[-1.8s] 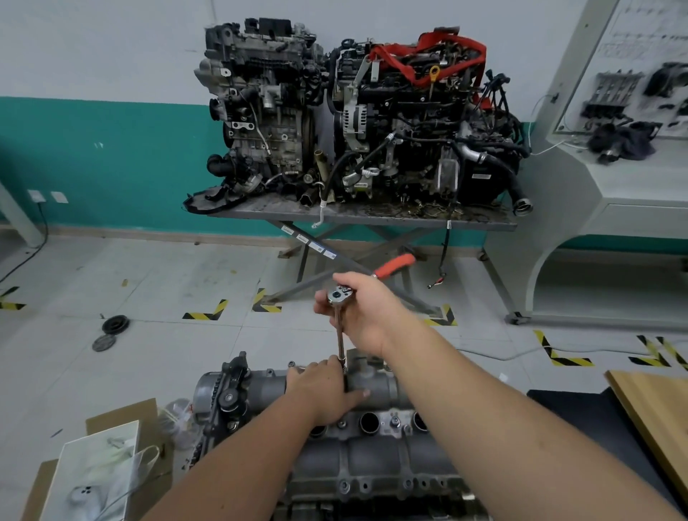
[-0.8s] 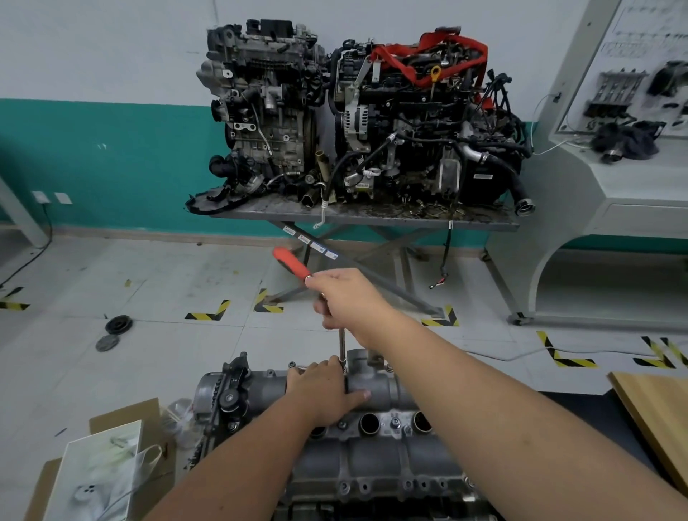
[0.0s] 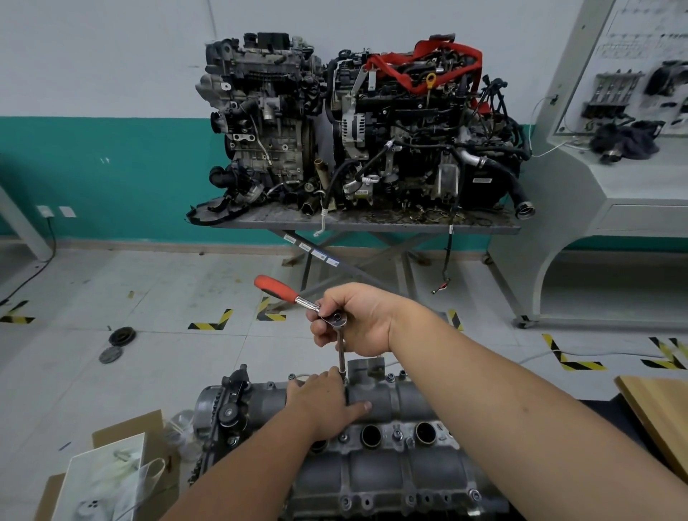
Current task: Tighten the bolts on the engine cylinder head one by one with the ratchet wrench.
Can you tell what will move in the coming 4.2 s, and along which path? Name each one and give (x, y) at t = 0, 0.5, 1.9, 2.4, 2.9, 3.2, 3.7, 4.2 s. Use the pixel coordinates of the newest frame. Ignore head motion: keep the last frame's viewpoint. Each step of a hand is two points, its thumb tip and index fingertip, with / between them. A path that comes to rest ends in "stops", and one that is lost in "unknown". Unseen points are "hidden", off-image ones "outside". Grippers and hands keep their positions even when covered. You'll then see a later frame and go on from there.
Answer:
red-handled ratchet wrench with extension bar: (303, 302) (379, 319) (375, 298) (361, 336) (299, 301) (341, 282) (362, 347) (302, 326)
left hand: (368, 401)/(336, 386) (369, 401)/(337, 385) (368, 302)/(357, 308) (386, 324)/(369, 311) (322, 290)/(340, 306) (347, 281)/(350, 308) (383, 333)/(353, 323) (328, 298)/(347, 297)
right hand: (319, 318)/(314, 319) (338, 295)/(332, 275) (333, 370)/(339, 376) (333, 363)/(327, 356) (336, 367)/(344, 383) (334, 366)/(344, 383) (342, 366)/(340, 369) (333, 372)/(335, 379)

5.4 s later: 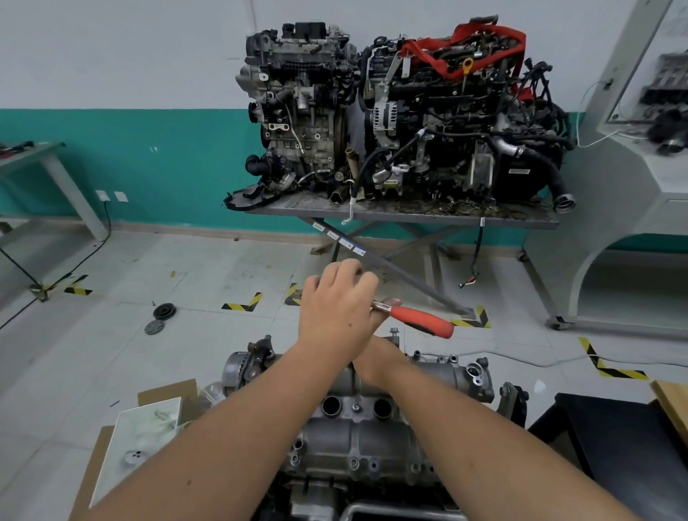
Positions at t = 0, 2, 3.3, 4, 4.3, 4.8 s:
red-handled ratchet wrench with extension bar: (384, 308) (318, 296) (344, 317) (331, 268) (331, 266) (392, 299)
left hand: (393, 294)/(361, 293) (335, 271)/(364, 278) (364, 278)/(367, 265) (344, 264)/(365, 285) (350, 271)/(359, 285) (372, 297)/(371, 293)

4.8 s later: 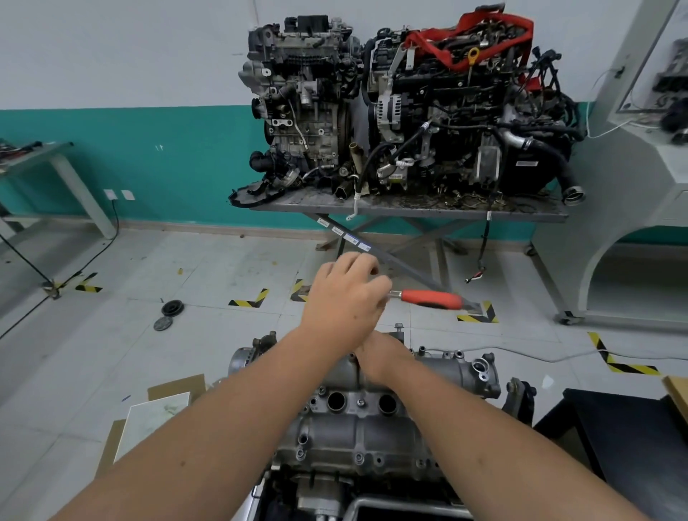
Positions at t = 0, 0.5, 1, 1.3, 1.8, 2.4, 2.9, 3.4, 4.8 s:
red-handled ratchet wrench with extension bar: (396, 294) (346, 314) (323, 274) (342, 256) (365, 316) (324, 276) (367, 258) (357, 311) (356, 310)
left hand: (376, 292)/(374, 289) (365, 282)/(365, 260) (345, 270)/(363, 281) (348, 270)/(353, 272) (387, 296)/(376, 278) (346, 277)/(363, 284) (365, 269)/(369, 279) (374, 284)/(377, 268) (372, 280)/(372, 266)
right hand: (355, 339)/(360, 350) (364, 356)/(364, 351) (361, 350)/(360, 348) (360, 351)/(359, 351) (355, 344)/(350, 343) (356, 341)/(360, 348) (358, 340)/(362, 351) (350, 342)/(349, 346) (355, 344)/(354, 337)

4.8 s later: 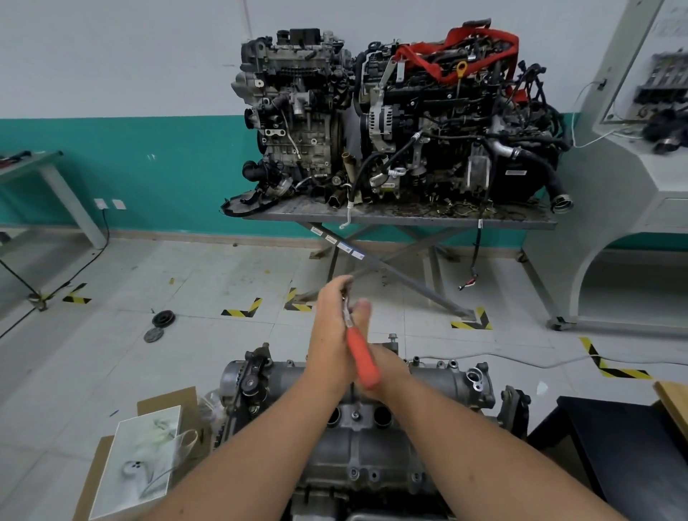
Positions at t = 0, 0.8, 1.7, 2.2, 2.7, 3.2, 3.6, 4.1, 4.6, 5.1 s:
red-handled ratchet wrench with extension bar: (349, 322) (335, 270) (320, 316) (331, 270) (372, 325) (306, 305) (333, 269) (371, 326) (316, 278) (369, 272)
left hand: (365, 291)/(365, 277) (346, 275)/(356, 291) (333, 276)/(361, 277) (343, 272)/(353, 287) (395, 312)/(367, 299) (319, 284)/(354, 284) (343, 277)/(354, 287) (384, 312)/(366, 314) (326, 279)/(345, 289) (364, 273)/(364, 294)
right hand: (349, 355)/(348, 348) (352, 351)/(358, 358) (351, 357)/(354, 359) (351, 350)/(356, 358) (356, 354)/(350, 355) (349, 354)/(354, 357) (352, 353)/(356, 357) (352, 360)/(347, 357) (352, 353)/(357, 356) (352, 354)/(357, 360)

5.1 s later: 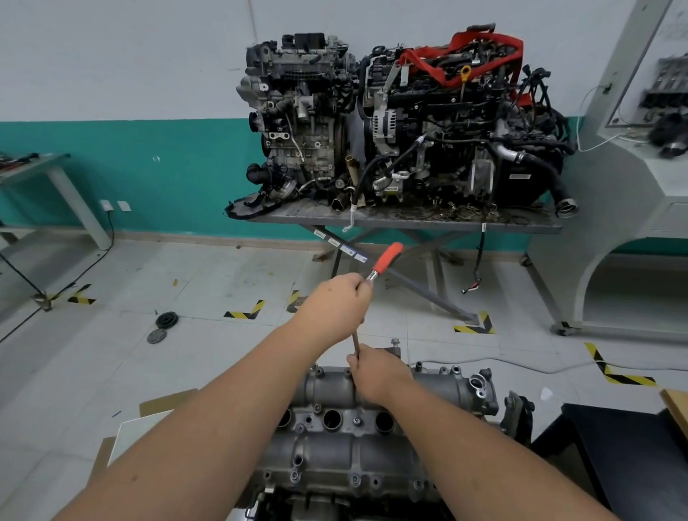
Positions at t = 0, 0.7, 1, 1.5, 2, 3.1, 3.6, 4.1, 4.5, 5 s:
red-handled ratchet wrench with extension bar: (372, 277) (305, 312) (318, 289) (340, 273) (360, 337) (351, 272) (352, 340) (307, 299) (337, 274) (372, 337)
left hand: (367, 278)/(367, 299) (322, 289)/(350, 290) (334, 289)/(348, 290) (351, 288)/(358, 294) (379, 321)/(369, 311) (353, 282)/(359, 297) (370, 317)/(368, 303) (328, 290)/(340, 298) (345, 289)/(353, 298) (396, 325)/(363, 323)

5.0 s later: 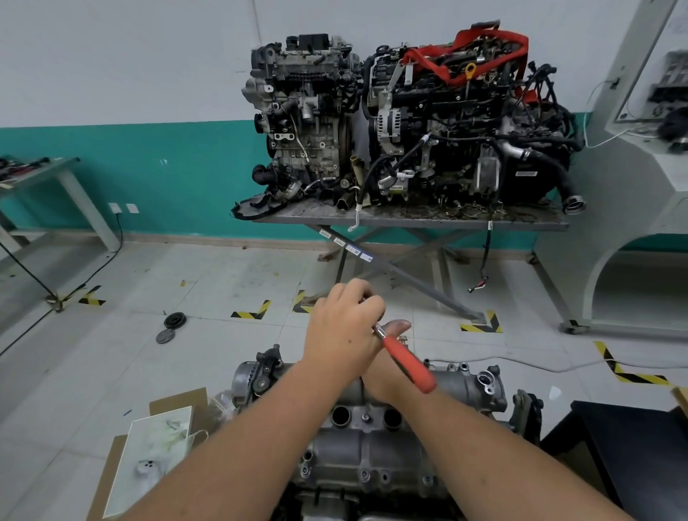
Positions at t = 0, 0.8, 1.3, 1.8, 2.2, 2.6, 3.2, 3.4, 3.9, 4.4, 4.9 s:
red-handled ratchet wrench with extension bar: (381, 333) (317, 294) (352, 270) (369, 330) (313, 300) (345, 271) (364, 335) (346, 335) (316, 297) (346, 271) (338, 270)
left hand: (404, 322)/(371, 320) (332, 283)/(351, 297) (355, 282)/(361, 293) (394, 317)/(376, 302) (326, 281)/(356, 295) (354, 285)/(361, 288) (377, 306)/(385, 293) (355, 305)/(362, 284) (331, 282)/(371, 303) (361, 273)/(367, 288) (359, 281)/(365, 267)
right hand: (360, 353)/(357, 356) (361, 354)/(366, 356) (361, 352)/(365, 359) (362, 354)/(360, 356) (359, 351)/(365, 356) (360, 351)/(365, 357) (362, 365)/(362, 366) (360, 368)/(360, 360) (359, 351)/(366, 355) stops

